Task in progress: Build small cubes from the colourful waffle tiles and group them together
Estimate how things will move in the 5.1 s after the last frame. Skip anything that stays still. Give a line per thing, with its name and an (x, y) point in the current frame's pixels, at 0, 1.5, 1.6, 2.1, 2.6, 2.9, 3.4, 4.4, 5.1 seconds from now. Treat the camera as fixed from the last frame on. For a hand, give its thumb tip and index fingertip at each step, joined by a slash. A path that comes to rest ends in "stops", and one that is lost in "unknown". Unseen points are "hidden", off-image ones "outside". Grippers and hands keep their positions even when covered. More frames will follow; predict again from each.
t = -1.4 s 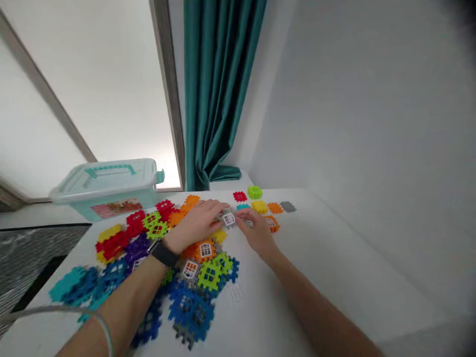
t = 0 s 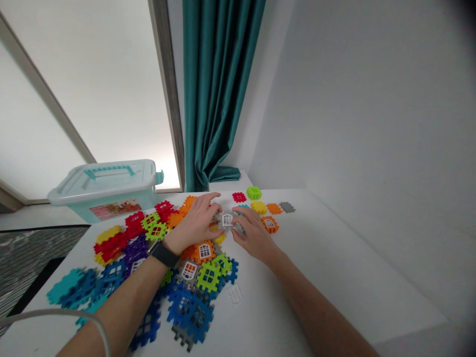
grey waffle tile with white window: (227, 219) (230, 223) (229, 223) (230, 225) (231, 220) (230, 219) (231, 215) (251, 224) (249, 223)
left hand: (220, 229)/(221, 216) (226, 220)/(226, 225) (225, 218)/(227, 225) (225, 215)/(225, 229) (230, 220)/(227, 227) (230, 224)/(226, 230) (228, 228)/(223, 209) (235, 244)/(233, 243) (237, 243)/(233, 242)
right hand: (236, 230)/(231, 226) (238, 219)/(234, 220) (236, 219)/(232, 219) (235, 220)/(231, 218) (241, 219)/(234, 218) (240, 222)/(232, 221) (236, 225)/(234, 216) (258, 231)/(253, 221) (256, 232)/(251, 219)

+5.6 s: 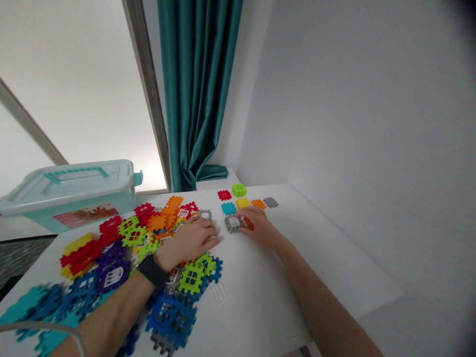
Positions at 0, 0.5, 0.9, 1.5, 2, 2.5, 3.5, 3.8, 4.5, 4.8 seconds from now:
left hand: (221, 241)/(217, 242) (212, 231)/(210, 232) (189, 217)/(191, 219) (156, 235)/(162, 235) (148, 240)/(150, 241) (152, 239)/(154, 241) (160, 240)/(163, 238) (158, 239)/(161, 238) (153, 241)/(157, 237) (156, 236)/(158, 237)
right hand: (240, 229)/(235, 217) (239, 228)/(235, 216) (232, 227)/(225, 219) (200, 242)/(192, 238) (168, 243)/(173, 232) (172, 241)/(175, 238) (173, 232)/(173, 229) (173, 230)/(176, 229) (169, 234)/(171, 235) (171, 235)/(171, 231)

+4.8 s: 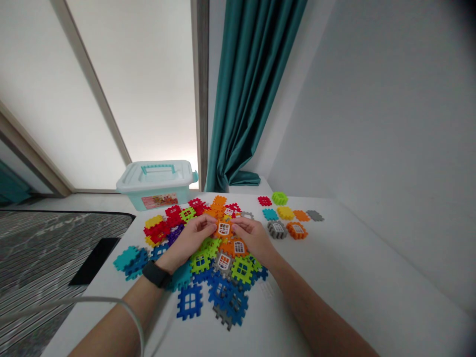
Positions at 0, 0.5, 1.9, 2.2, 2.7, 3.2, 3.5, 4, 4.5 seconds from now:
left hand: (220, 225)/(218, 227) (219, 223)/(219, 232) (224, 238)/(225, 222) stops
right hand: (229, 227)/(227, 225) (233, 227)/(228, 225) (226, 239)/(225, 218) (226, 240)/(225, 221) (226, 238)/(225, 218) (231, 235)/(228, 221) stops

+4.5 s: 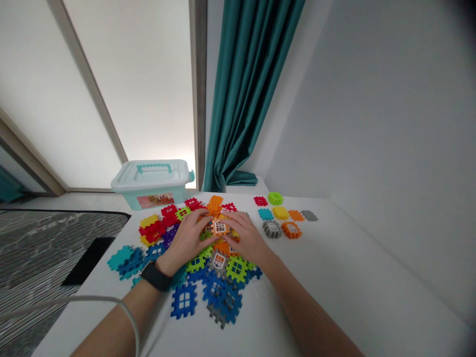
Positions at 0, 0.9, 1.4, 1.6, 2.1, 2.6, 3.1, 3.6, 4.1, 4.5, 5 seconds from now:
orange waffle tile with white window: (220, 227) (240, 230) (265, 232) (276, 234) (296, 228) stops
left hand: (217, 236)/(215, 220) (237, 239)/(233, 222) (263, 244)/(258, 226) (269, 248)/(268, 229) (262, 249)/(260, 248) (260, 246)/(260, 248) (262, 247)/(261, 248) (259, 247)/(258, 247) (260, 248)/(259, 247) (259, 248)/(259, 247) (255, 237)/(257, 234)
right hand: (226, 235)/(217, 222) (244, 237)/(238, 226) (267, 242)/(265, 230) (278, 246)/(276, 233) (300, 236)/(297, 228) (298, 235)/(293, 226) stops

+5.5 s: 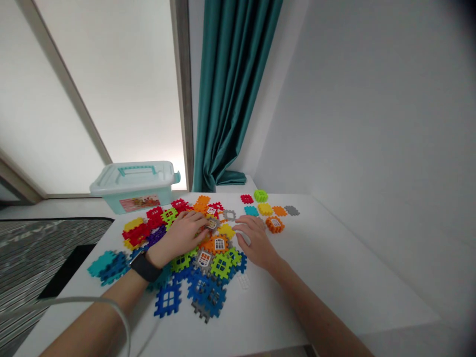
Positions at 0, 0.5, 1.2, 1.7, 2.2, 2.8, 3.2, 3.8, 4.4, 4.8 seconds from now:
lime green four-pane waffle tile: (192, 250) (192, 250) (192, 250) (193, 242) (194, 239) (197, 226) (199, 227) (198, 227) (198, 227) (200, 233)
left hand: (207, 230)/(209, 230) (183, 231)/(186, 231) (188, 238)/(189, 237) (191, 244)/(192, 236) (192, 250)/(193, 235) (191, 237)/(193, 221) (193, 238)/(195, 221) (193, 238)/(195, 221) (192, 238)/(195, 221) (195, 236)/(197, 236)
right hand: (240, 235)/(231, 232) (203, 238)/(197, 232) (202, 250)/(193, 243) (203, 249)/(196, 240) (205, 246)/(199, 238) (208, 237)/(205, 219) (207, 238)/(207, 220) (207, 239)/(207, 221) (208, 238)/(206, 219) (210, 233)/(203, 232)

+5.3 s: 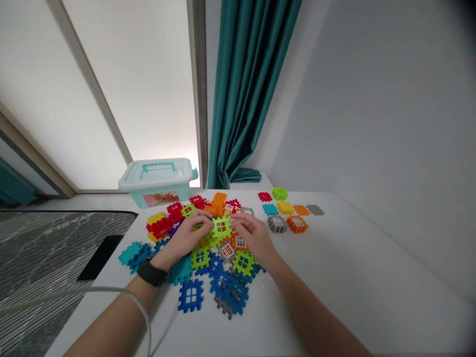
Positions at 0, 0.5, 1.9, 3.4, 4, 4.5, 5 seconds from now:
lime green four-pane waffle tile: (222, 227) (222, 228) (222, 229) (239, 219) (282, 211) (286, 194) (282, 190)
left hand: (213, 223)/(211, 233) (214, 224)/(212, 234) (217, 231)/(217, 231) (235, 229)/(234, 214) (267, 235)/(265, 232) (261, 227)/(264, 220) (260, 224)/(263, 220)
right hand: (233, 225)/(230, 219) (231, 227)/(228, 221) (234, 230)/(228, 231) (243, 229)/(241, 214) (285, 220)/(286, 216) (291, 201)/(291, 197) (285, 194)/(286, 192)

